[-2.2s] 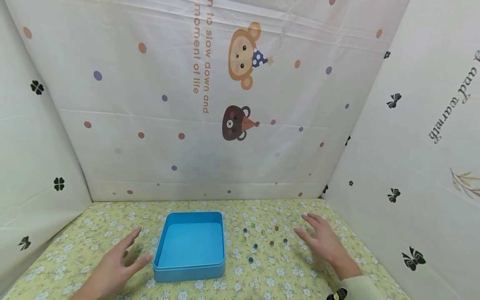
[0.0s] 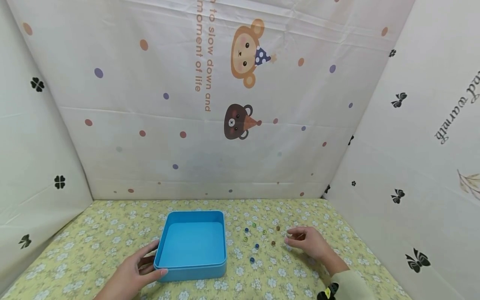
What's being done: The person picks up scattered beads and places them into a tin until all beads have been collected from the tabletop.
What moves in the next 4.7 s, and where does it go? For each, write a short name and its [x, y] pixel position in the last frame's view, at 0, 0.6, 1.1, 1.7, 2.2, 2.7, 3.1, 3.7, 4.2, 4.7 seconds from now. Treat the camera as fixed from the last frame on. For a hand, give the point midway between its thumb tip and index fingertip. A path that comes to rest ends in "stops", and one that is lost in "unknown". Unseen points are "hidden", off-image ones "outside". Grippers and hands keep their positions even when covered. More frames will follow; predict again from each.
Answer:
blue glass bead: [287, 239] [287, 240] [286, 240] [286, 239] [287, 240] [287, 241] [286, 241] [283, 242] [281, 240] [272, 239]
right hand: [287, 241] [287, 244] [288, 246] [288, 246] [288, 247] [288, 248] [288, 249] [285, 248] [281, 245] [273, 242]

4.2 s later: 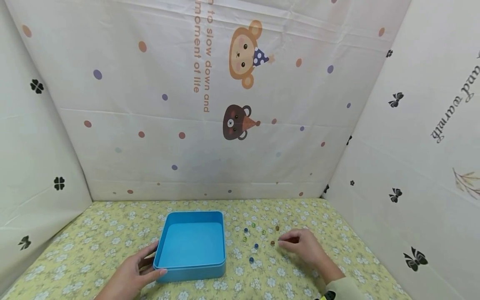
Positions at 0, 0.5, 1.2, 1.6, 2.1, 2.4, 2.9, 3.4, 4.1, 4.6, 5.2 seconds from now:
blue glass bead: [280, 240] [271, 239] [264, 233] [262, 231] [257, 228] [254, 230] [246, 231] [239, 233] [230, 236] [226, 235] [220, 234]
right hand: [280, 244] [272, 241] [265, 236] [263, 235] [258, 233] [253, 233] [246, 234] [240, 237] [230, 239] [225, 239] [219, 239]

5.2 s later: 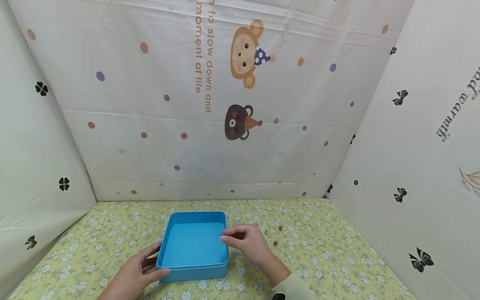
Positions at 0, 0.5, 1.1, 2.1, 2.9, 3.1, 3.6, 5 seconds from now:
blue glass bead: [222, 234] [214, 236] [206, 237] [192, 240] [186, 240] [183, 241] [179, 245] [179, 243]
right hand: [221, 239] [213, 240] [205, 241] [192, 244] [184, 245] [182, 246] [177, 251] [177, 247]

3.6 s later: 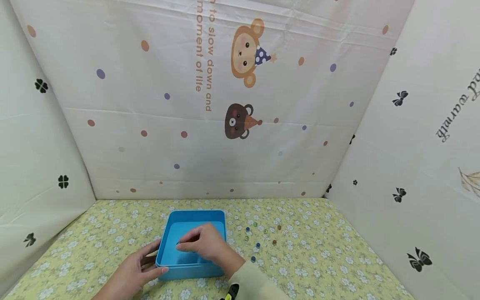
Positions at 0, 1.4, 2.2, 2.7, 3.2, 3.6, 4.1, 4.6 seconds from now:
right hand: [176, 249] [177, 246] [178, 246] [179, 244] [180, 243] [182, 240] [185, 237] [194, 229]

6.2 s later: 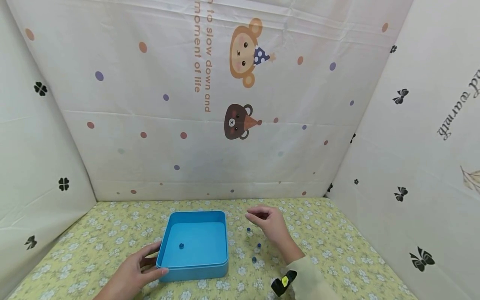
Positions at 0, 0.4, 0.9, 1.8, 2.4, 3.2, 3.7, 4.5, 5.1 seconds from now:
right hand: [247, 216] [259, 215] [271, 212] [282, 220] [281, 227] [280, 229] stops

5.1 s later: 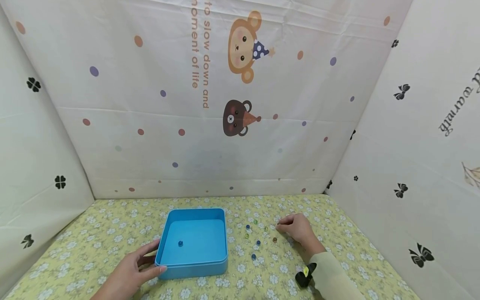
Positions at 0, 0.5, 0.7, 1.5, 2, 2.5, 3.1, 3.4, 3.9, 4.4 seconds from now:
amber glass bead: [278, 223] [277, 224] [277, 224] [272, 224] [268, 224] [264, 222] [261, 222] [258, 222] [254, 224] [249, 224]
right hand: [280, 229] [279, 229] [278, 229] [272, 229] [269, 228] [264, 227] [262, 226] [259, 226] [254, 228] [250, 229]

